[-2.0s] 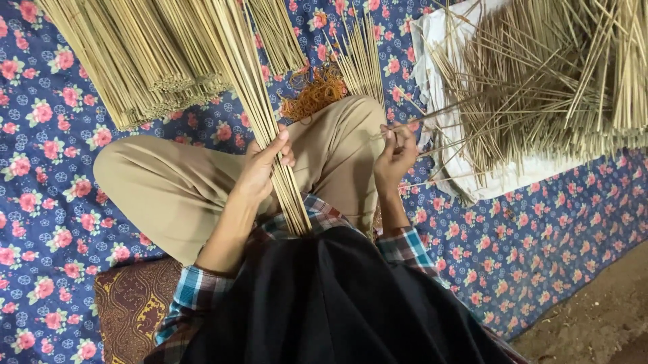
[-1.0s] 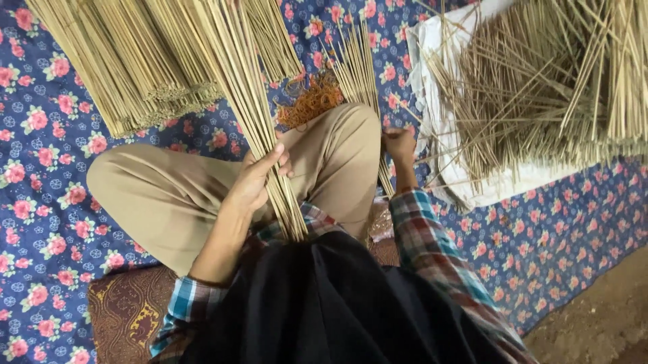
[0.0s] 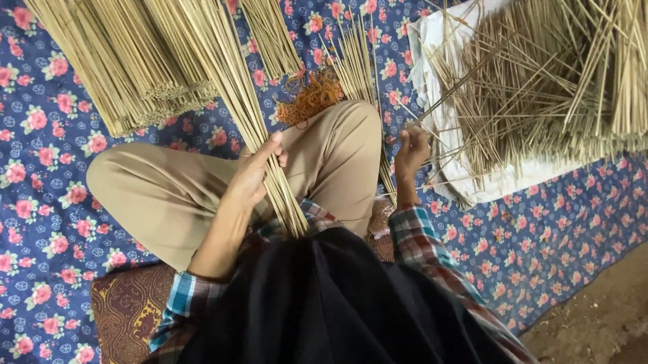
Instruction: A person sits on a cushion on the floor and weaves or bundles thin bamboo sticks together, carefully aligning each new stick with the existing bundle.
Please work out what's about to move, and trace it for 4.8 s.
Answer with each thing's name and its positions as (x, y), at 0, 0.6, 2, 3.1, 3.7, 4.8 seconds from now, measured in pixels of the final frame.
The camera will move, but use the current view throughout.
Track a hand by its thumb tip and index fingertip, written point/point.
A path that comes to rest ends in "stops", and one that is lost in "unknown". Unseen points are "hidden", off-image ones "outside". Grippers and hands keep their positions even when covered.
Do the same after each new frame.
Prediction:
thin bamboo stick: (456, 87) (491, 133) hidden hidden hidden hidden
left hand: (278, 138)/(278, 150) (277, 138)/(275, 148) (277, 142)/(275, 147) (281, 128)/(285, 124) (274, 148)/(274, 141) (283, 140)/(283, 139)
right hand: (405, 129)/(408, 130) (410, 141)/(407, 142) (379, 131)/(376, 128) (355, 144)/(361, 132) (395, 130)/(394, 129) (322, 159)/(323, 141)

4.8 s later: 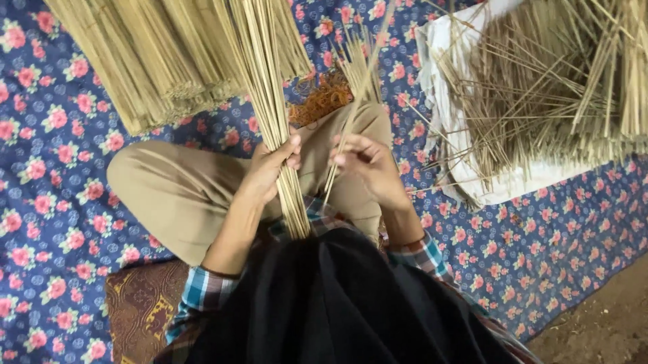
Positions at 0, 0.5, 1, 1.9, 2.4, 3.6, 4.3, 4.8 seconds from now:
bundle of thin bamboo sticks: (271, 116) (271, 119) (259, 115) (263, 114) (255, 114) (259, 115) (261, 110) (252, 121)
thin bamboo stick: (359, 96) (304, 114) hidden hidden hidden hidden hidden hidden
thin bamboo stick: hidden hidden hidden hidden hidden (454, 50) (285, 140) hidden
left hand: (297, 138)/(296, 137) (267, 133)/(291, 135) (286, 133)/(282, 142) (277, 130)/(287, 134) (271, 130)/(281, 135) (279, 128)/(279, 141) (247, 132)/(283, 134) (244, 130)/(271, 133)
right hand: (335, 156)/(335, 139) (307, 199)/(309, 182) (363, 155)/(369, 145) (387, 148)/(386, 139) (385, 116)/(385, 114) (451, 87)/(458, 84) (303, 203)/(302, 194) (460, 151)/(467, 150)

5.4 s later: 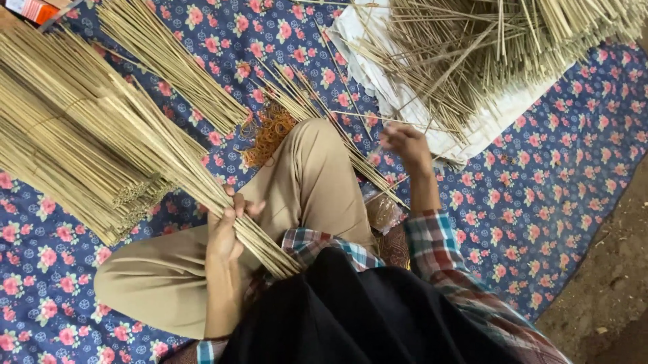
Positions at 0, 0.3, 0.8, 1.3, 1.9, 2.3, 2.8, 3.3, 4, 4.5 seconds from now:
bundle of thin bamboo sticks: (202, 187) (210, 188) (208, 191) (198, 183) (200, 186) (206, 184) (202, 185) (202, 185) (220, 181) (207, 188)
thin bamboo stick: (420, 96) (301, 117) (206, 172) hidden hidden hidden hidden hidden hidden hidden
thin bamboo stick: (400, 178) (400, 178) (400, 178) (400, 178) (400, 178) (411, 172) (413, 175) (416, 171) (317, 163) hidden
left hand: (226, 207)/(231, 191) (207, 192)/(236, 188) (233, 199)/(240, 195) (227, 197)/(230, 190) (215, 199)/(227, 193) (225, 193)/(233, 189) (187, 221)/(233, 183) (221, 199)/(233, 197) (248, 189)/(244, 183) (229, 189)/(240, 197)
right hand: (387, 129)/(389, 127) (291, 176)/(294, 168) (249, 242)/(256, 225) (260, 254)/(269, 234) (416, 122)/(424, 119) (398, 180)/(405, 183) (390, 177)/(397, 184) (398, 176)/(404, 179) (312, 171)/(310, 166) (252, 238)/(256, 219)

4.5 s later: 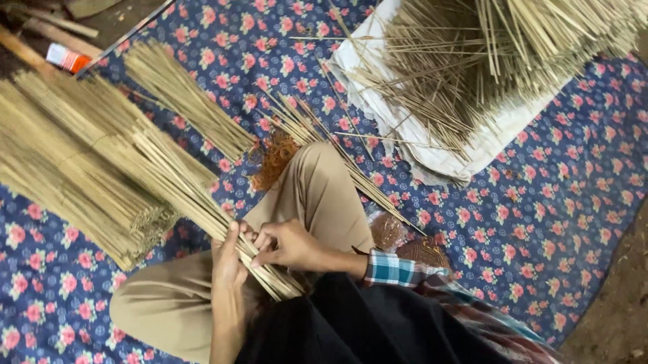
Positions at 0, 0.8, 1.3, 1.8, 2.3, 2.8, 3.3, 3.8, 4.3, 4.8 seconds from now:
bundle of thin bamboo sticks: (211, 216) (209, 224) (218, 216) (218, 218) (214, 217) (219, 213) (214, 212) (210, 211) (219, 204) (211, 206)
thin bamboo stick: (380, 138) (377, 155) hidden hidden hidden hidden hidden hidden hidden hidden
thin bamboo stick: hidden hidden hidden (424, 62) (380, 161) (365, 66) (292, 117) (211, 174) hidden hidden
left hand: (231, 217)/(242, 224) (232, 222)/(229, 220) (242, 215)/(235, 212) (239, 219)/(237, 214) (238, 218)/(239, 222) (238, 210)/(243, 206) (246, 216)/(234, 205) (234, 215)/(229, 205) (252, 215)/(241, 208) (246, 219)/(243, 215)
right hand: (252, 264)/(256, 246) (420, 157)/(419, 147) (435, 168)/(432, 166) (407, 123)/(401, 124) (420, 166)/(423, 154) (379, 125)/(364, 128) (259, 250)/(261, 245) (267, 253)/(270, 243) (266, 257)/(275, 247) (297, 172)/(300, 173)

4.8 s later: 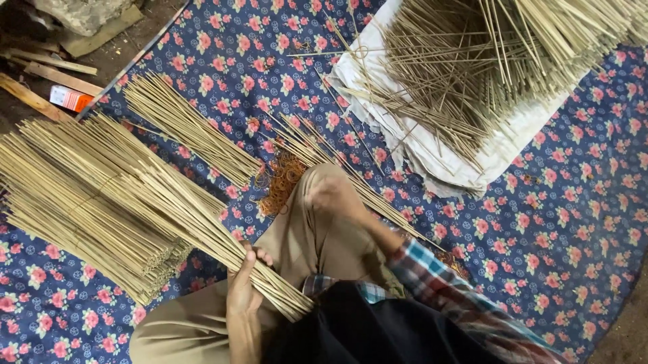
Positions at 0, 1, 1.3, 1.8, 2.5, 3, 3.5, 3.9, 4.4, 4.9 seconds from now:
bundle of thin bamboo sticks: (218, 243) (219, 247) (220, 247) (226, 240) (215, 247) (221, 241) (220, 243) (220, 234) (237, 232) (219, 244)
thin bamboo stick: hidden (430, 100) (427, 100) (248, 218) hidden hidden hidden hidden hidden hidden
thin bamboo stick: hidden hidden hidden hidden hidden (375, 141) (357, 11) (355, 97) (269, 188) hidden
left hand: (254, 252)/(251, 247) (240, 248)/(242, 244) (241, 250)/(243, 245) (243, 245)/(254, 241) (246, 259)/(245, 247) (246, 253)/(246, 244) (243, 249)/(246, 242) (249, 243)/(249, 234) (266, 245)/(261, 230) (253, 263)/(245, 242)
right hand: (302, 201)/(305, 202) (402, 139)/(402, 130) (397, 144)/(397, 140) (278, 274)/(275, 268) (376, 169)/(365, 164) (418, 166)/(416, 161) (349, 79)/(356, 76) (359, 133)/(354, 131) (299, 267)/(295, 258) (342, 158)/(348, 174)

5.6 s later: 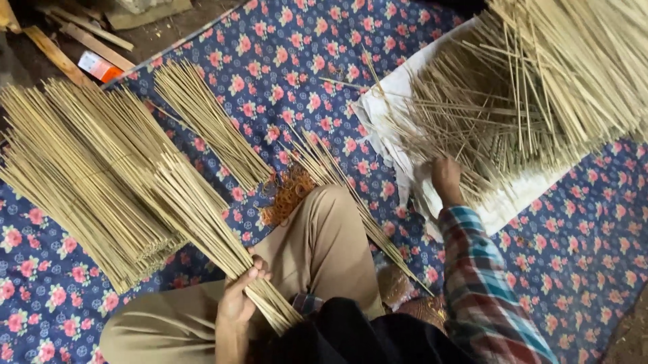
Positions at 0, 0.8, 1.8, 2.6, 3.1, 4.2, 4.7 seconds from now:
bundle of thin bamboo sticks: (225, 249) (235, 247) (228, 254) (231, 242) (211, 237) (227, 249) (238, 245)
thin bamboo stick: hidden hidden hidden hidden (452, 141) hidden (295, 205)
left hand: (257, 270)/(255, 250) (260, 264)/(261, 255) (251, 267)/(251, 257) (269, 269)/(270, 254) (241, 243)/(236, 229) (260, 259)/(254, 260) (258, 270)/(250, 264)
right hand: (433, 161)/(431, 166) (403, 183)/(395, 178) (270, 278)/(266, 254) (283, 324)/(289, 302) (410, 183)/(412, 171) (430, 146)/(425, 145) (298, 252)/(289, 237)

